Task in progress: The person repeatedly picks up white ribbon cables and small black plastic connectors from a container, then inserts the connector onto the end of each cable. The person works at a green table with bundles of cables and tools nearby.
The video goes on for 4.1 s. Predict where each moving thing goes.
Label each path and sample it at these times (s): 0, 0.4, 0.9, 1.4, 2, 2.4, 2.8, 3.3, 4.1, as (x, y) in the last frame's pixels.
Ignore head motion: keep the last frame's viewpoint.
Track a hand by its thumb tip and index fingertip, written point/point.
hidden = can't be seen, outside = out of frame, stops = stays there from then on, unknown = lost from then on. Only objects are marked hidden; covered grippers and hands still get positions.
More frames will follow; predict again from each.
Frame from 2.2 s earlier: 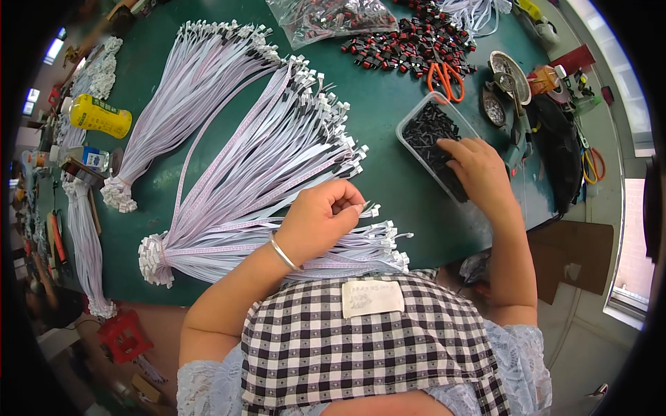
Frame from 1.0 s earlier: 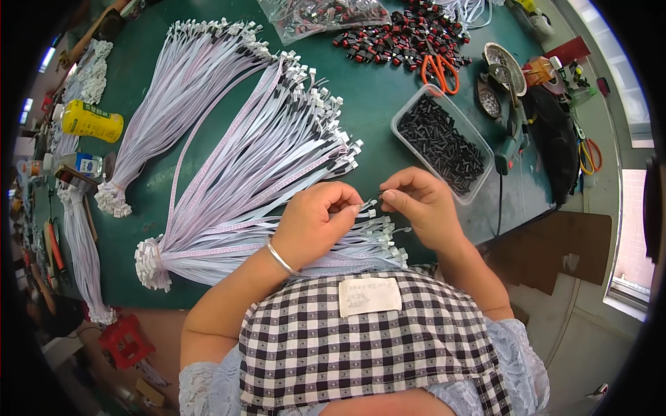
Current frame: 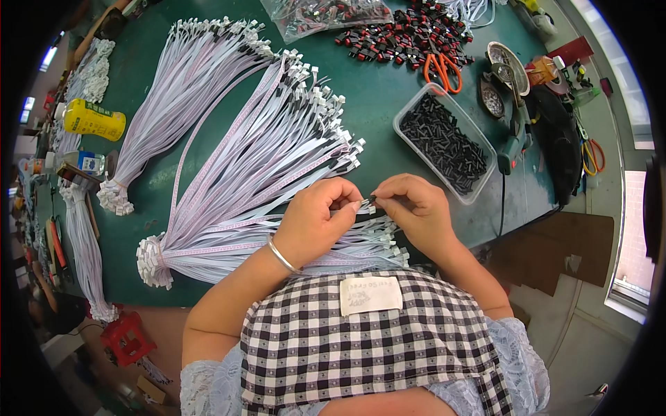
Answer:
white ribbon cable: (364, 203) (365, 202) (365, 205) (362, 208) (348, 165) hidden hidden hidden hidden
white ribbon cable: hidden hidden hidden hidden (352, 203) (370, 191) (369, 196) (353, 198) (348, 197)
left hand: (354, 207)/(355, 201) (355, 207)/(355, 201) (356, 209)/(355, 202) (351, 217)/(355, 199) (334, 181)/(337, 174) (359, 207)/(357, 194) (352, 203)/(357, 194) (352, 206)/(355, 200) (347, 205)/(346, 200)
right hand: (381, 203)/(379, 195) (381, 205)/(379, 197) (380, 206)/(378, 197) (378, 206)/(377, 201) (390, 175)/(385, 160) (450, 171)/(451, 159) (459, 150)/(463, 143) (407, 216)/(404, 207) (378, 210)/(376, 204)

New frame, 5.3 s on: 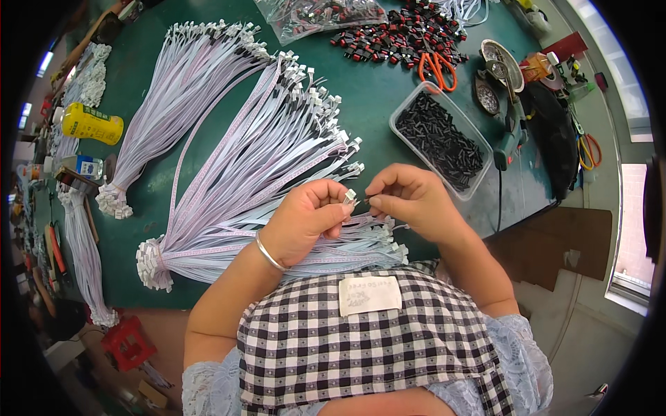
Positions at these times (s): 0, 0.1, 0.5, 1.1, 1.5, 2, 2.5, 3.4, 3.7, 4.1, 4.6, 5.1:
white ribbon cable: (349, 198) (349, 198) (350, 198) (357, 207) (358, 208) (358, 167) hidden hidden hidden hidden hidden hidden
white ribbon cable: hidden hidden hidden hidden hidden (360, 214) (365, 213) (363, 204) (372, 201) (370, 195) (371, 193) (368, 190)
small black connector sleeve: hidden hidden hidden hidden hidden hidden hidden hidden hidden hidden (399, 190) (385, 187)
left hand: (349, 208)/(350, 202) (350, 208)/(350, 202) (350, 207)/(350, 201) (349, 217)/(352, 203) (344, 219)/(346, 190) (343, 180)/(344, 173) (339, 223)/(348, 212) (363, 215)/(362, 203) (365, 209)/(364, 198) (364, 205)/(362, 198) (363, 200)/(366, 190) (359, 198)/(360, 187)
right hand: (373, 200)/(369, 193) (373, 198)/(368, 189) (370, 198)/(368, 191) (369, 205)/(367, 198) (356, 214)/(355, 203) (445, 155)/(443, 139) (449, 151)/(443, 141) (458, 147)/(451, 139) (457, 147)/(448, 142) (458, 143)/(455, 138) (408, 191)/(405, 183) (391, 191)/(386, 177)

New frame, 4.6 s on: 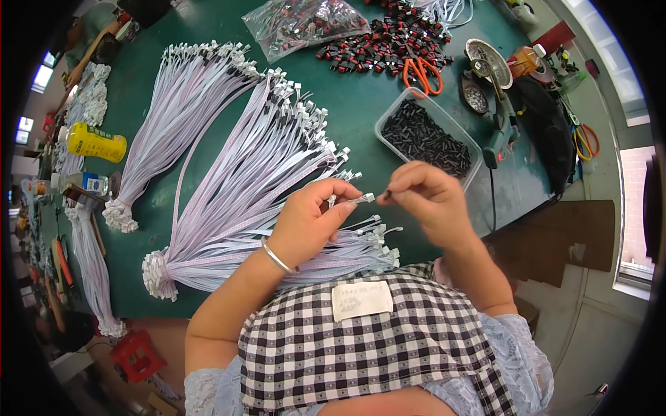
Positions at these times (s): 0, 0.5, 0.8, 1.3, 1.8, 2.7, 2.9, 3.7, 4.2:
white ribbon cable: (360, 200) (357, 197) (356, 196) (345, 189) (334, 196) (339, 195) (341, 198) (351, 211) (349, 203)
small black connector sleeve: (386, 194) (373, 193) (368, 190) (374, 193) (364, 197) (355, 206) (355, 209) (360, 207) (362, 205)
left hand: (353, 207)/(355, 198) (349, 205)/(350, 195) (347, 200)/(349, 194) (341, 196)/(341, 192) (348, 211)/(345, 192) (350, 205)/(347, 200) (350, 211)/(349, 209) stops
right hand: (395, 195)/(391, 187) (379, 196)/(373, 183) (375, 194)/(369, 182) (383, 194)/(373, 180) (370, 199)/(362, 187) (358, 213)/(352, 199) (359, 214)/(353, 202) (362, 212)/(358, 206) (367, 207)/(358, 197)

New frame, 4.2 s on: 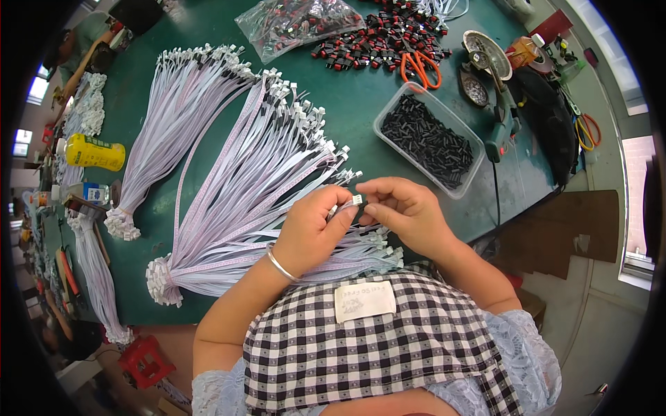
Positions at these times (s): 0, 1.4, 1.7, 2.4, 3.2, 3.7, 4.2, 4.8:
small black connector sleeve: (364, 205) (376, 189) (369, 189) (364, 192) (365, 198) (365, 194) (362, 196) (360, 200)
right hand: (369, 206)/(360, 196) (384, 190)/(378, 182) (377, 192)/(372, 181) (372, 195)/(370, 189) (374, 201)/(370, 193) (373, 196)/(370, 189) (370, 198)/(368, 191) (368, 203)/(364, 195)

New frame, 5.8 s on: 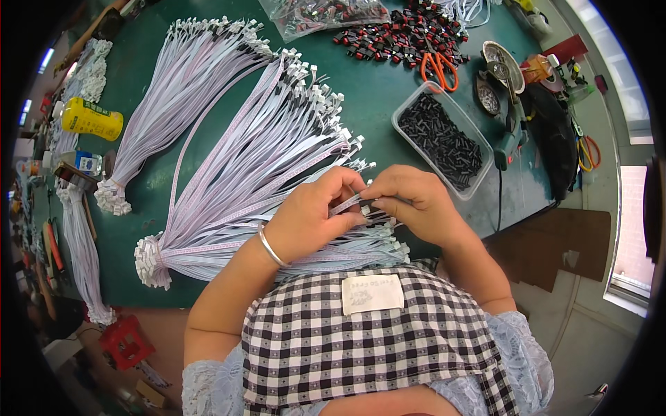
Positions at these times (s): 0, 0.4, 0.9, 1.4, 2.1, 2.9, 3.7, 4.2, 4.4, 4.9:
white ribbon cable: (349, 203) (356, 199) (361, 184) (364, 179) (360, 174) hidden hidden hidden hidden hidden
white ribbon cable: hidden hidden hidden hidden (363, 212) (356, 199) (346, 198) (340, 188) stops
small black connector sleeve: hidden hidden hidden hidden hidden hidden (337, 177) (363, 190) (363, 179) (360, 182)
left hand: (360, 219)/(361, 189) (349, 209)/(359, 181) (350, 199)/(355, 176) (358, 192)/(359, 172) (353, 227)/(352, 212) (353, 211)/(355, 202) (357, 208)/(355, 203) (348, 203)/(344, 197) stops
right hand: (375, 207)/(364, 193) (369, 201)/(361, 186) (380, 186)/(375, 175) (383, 178)/(382, 171) (445, 147)/(444, 137) (448, 143)/(449, 138) (349, 178)/(345, 170) (372, 191)/(371, 182) (372, 189)/(368, 180) (366, 192)/(368, 185)

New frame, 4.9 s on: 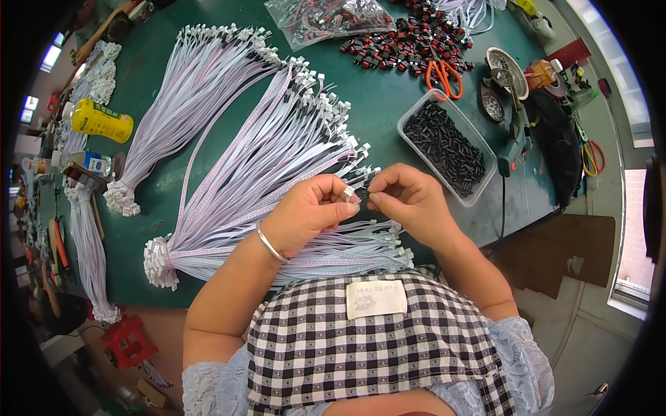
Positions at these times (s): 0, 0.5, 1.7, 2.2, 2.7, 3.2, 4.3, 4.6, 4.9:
white ribbon cable: (350, 194) (350, 194) (356, 201) (359, 204) (348, 172) hidden hidden hidden hidden
white ribbon cable: hidden hidden hidden hidden (349, 214) (367, 212) (360, 210) stops
small black connector sleeve: (366, 188) (366, 195) (367, 207) hidden hidden hidden hidden hidden hidden
left hand: (355, 208)/(353, 203) (355, 208)/(352, 202) (350, 220)/(356, 202) (346, 209)/(347, 185) (336, 173)/(334, 165) (355, 217)/(358, 209) stops
right hand: (371, 198)/(373, 192) (373, 199)/(373, 193) (375, 209)/(373, 201) (358, 210)/(359, 205) (449, 154)/(449, 145) (447, 162)/(448, 157) (456, 147)/(456, 144) (450, 147)/(446, 144) (458, 147)/(454, 140)

